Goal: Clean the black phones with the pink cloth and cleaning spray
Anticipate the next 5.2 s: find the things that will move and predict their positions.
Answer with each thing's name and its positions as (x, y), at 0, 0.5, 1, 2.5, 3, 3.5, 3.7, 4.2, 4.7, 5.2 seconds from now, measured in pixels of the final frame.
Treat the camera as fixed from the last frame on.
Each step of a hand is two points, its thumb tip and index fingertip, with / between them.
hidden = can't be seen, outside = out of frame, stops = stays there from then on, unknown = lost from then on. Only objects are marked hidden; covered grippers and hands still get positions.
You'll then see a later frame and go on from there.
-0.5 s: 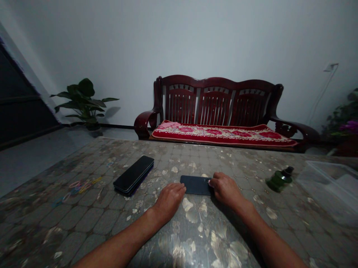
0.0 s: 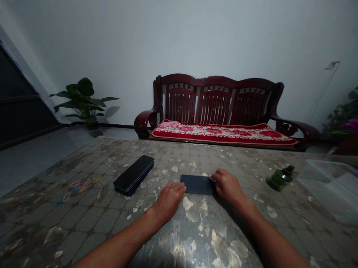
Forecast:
small pink cloth: (211, 178) (204, 176) (218, 181) (200, 183) (204, 184) (202, 184) (201, 184) (200, 186) stops
right hand: (218, 181)/(212, 182) (209, 180)/(205, 182) (224, 186)/(219, 187) (204, 188)/(199, 189) (210, 188)/(205, 190) (208, 188)/(203, 190) (207, 190)/(202, 191) (206, 191)/(202, 193) stops

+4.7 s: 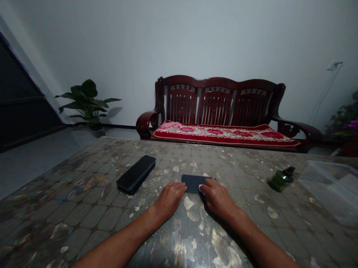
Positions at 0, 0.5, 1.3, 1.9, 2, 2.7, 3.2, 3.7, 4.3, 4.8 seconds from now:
small pink cloth: (200, 187) (201, 187) (202, 188) (206, 181) (207, 181) (202, 180) (203, 178) (198, 181) (202, 177) (203, 177)
left hand: (182, 191)/(187, 189) (182, 191)/(188, 189) (183, 190)/(190, 180) (184, 195)/(190, 180) (184, 195)/(189, 180) (193, 198)/(191, 185) (191, 208)/(197, 196) (196, 208)/(199, 200) (193, 205)/(197, 200) (194, 206)/(197, 201)
right hand: (206, 192)/(203, 194) (207, 192)/(203, 194) (208, 191)/(204, 193) (211, 187)/(206, 188) (212, 185)/(207, 186) (207, 183)/(201, 184) (207, 181)/(202, 182) (199, 182)/(198, 184) (206, 180)/(201, 180) (209, 181)/(202, 183)

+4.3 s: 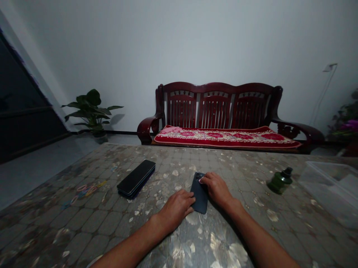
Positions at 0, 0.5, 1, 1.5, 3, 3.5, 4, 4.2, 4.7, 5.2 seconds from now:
dark blue-black smartphone: (199, 192) (199, 192) (200, 192) (199, 193) (201, 192) (200, 192) (200, 193) (200, 192) (200, 184) (198, 185)
small pink cloth: (201, 180) (202, 180) (204, 180) (202, 185) (202, 183) (201, 187) (207, 188) (207, 186) (212, 181) (205, 185)
left hand: (192, 209)/(196, 203) (193, 209)/(196, 205) (192, 210)/(196, 207) (192, 210)/(196, 206) (197, 211)/(198, 209) (190, 195)/(193, 198) (191, 182)/(207, 179) (192, 185)/(209, 182) (186, 189)/(189, 175) (196, 195)/(191, 182)
right hand: (205, 183)/(199, 184) (208, 184)/(201, 186) (208, 188)/(201, 192) (206, 192)/(199, 193) (207, 187)/(200, 188) (208, 190)/(200, 190) (213, 191)/(206, 192) (214, 188)/(207, 189) (217, 183)/(210, 183) (211, 189)/(205, 189)

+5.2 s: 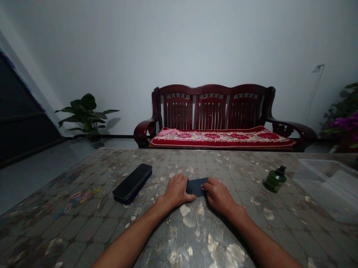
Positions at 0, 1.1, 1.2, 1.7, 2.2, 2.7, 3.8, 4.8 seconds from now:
left hand: (194, 197)/(188, 184) (189, 202)/(187, 185) (189, 202)/(187, 185) (189, 203)/(187, 185) (189, 200)/(189, 196) stops
right hand: (209, 190)/(202, 191) (203, 187)/(196, 187) (202, 188)/(196, 186) (203, 187)/(198, 186) (200, 186)/(195, 187) (199, 186)/(195, 186) (201, 185)/(198, 186) (205, 185)/(201, 186)

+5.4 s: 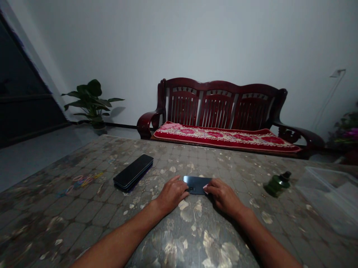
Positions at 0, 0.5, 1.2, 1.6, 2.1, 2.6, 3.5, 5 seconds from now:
left hand: (188, 193)/(188, 191) (188, 193)/(188, 191) (187, 193)/(188, 190) (187, 192)/(188, 189) (187, 193)/(188, 190) (188, 192)/(188, 189) (187, 195)/(192, 177) (191, 197)/(192, 184)
right hand: (212, 192)/(204, 192) (212, 194)/(205, 194) (210, 191)/(203, 191) (206, 192)/(201, 192) (203, 193)/(199, 195) (207, 195)/(201, 196) (206, 189)/(200, 188) (206, 188)/(201, 187)

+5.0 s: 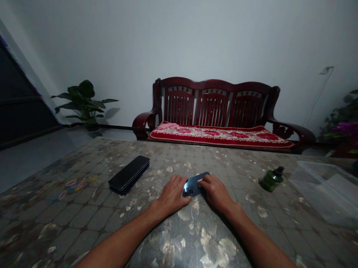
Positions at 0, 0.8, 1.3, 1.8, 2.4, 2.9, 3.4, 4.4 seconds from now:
dark blue-black smartphone: (196, 184) (199, 190) (198, 192) (203, 191) (196, 183) stops
small pink cloth: (200, 182) (202, 182) (203, 186) (207, 178) (209, 179) (208, 179) (204, 182) (210, 177)
left hand: (188, 196)/(189, 184) (190, 216)/(196, 184) (186, 194)/(206, 175) (188, 193)/(198, 174) (186, 197)/(185, 179) (184, 193)/(186, 178) (184, 190)/(188, 188) (182, 190)/(187, 189)
right hand: (203, 186)/(198, 186) (205, 184)/(200, 184) (208, 188)/(201, 189) (214, 182)/(205, 181) (215, 183)/(207, 181) (214, 183)/(207, 183) (209, 185)/(202, 184) (213, 178)/(209, 180)

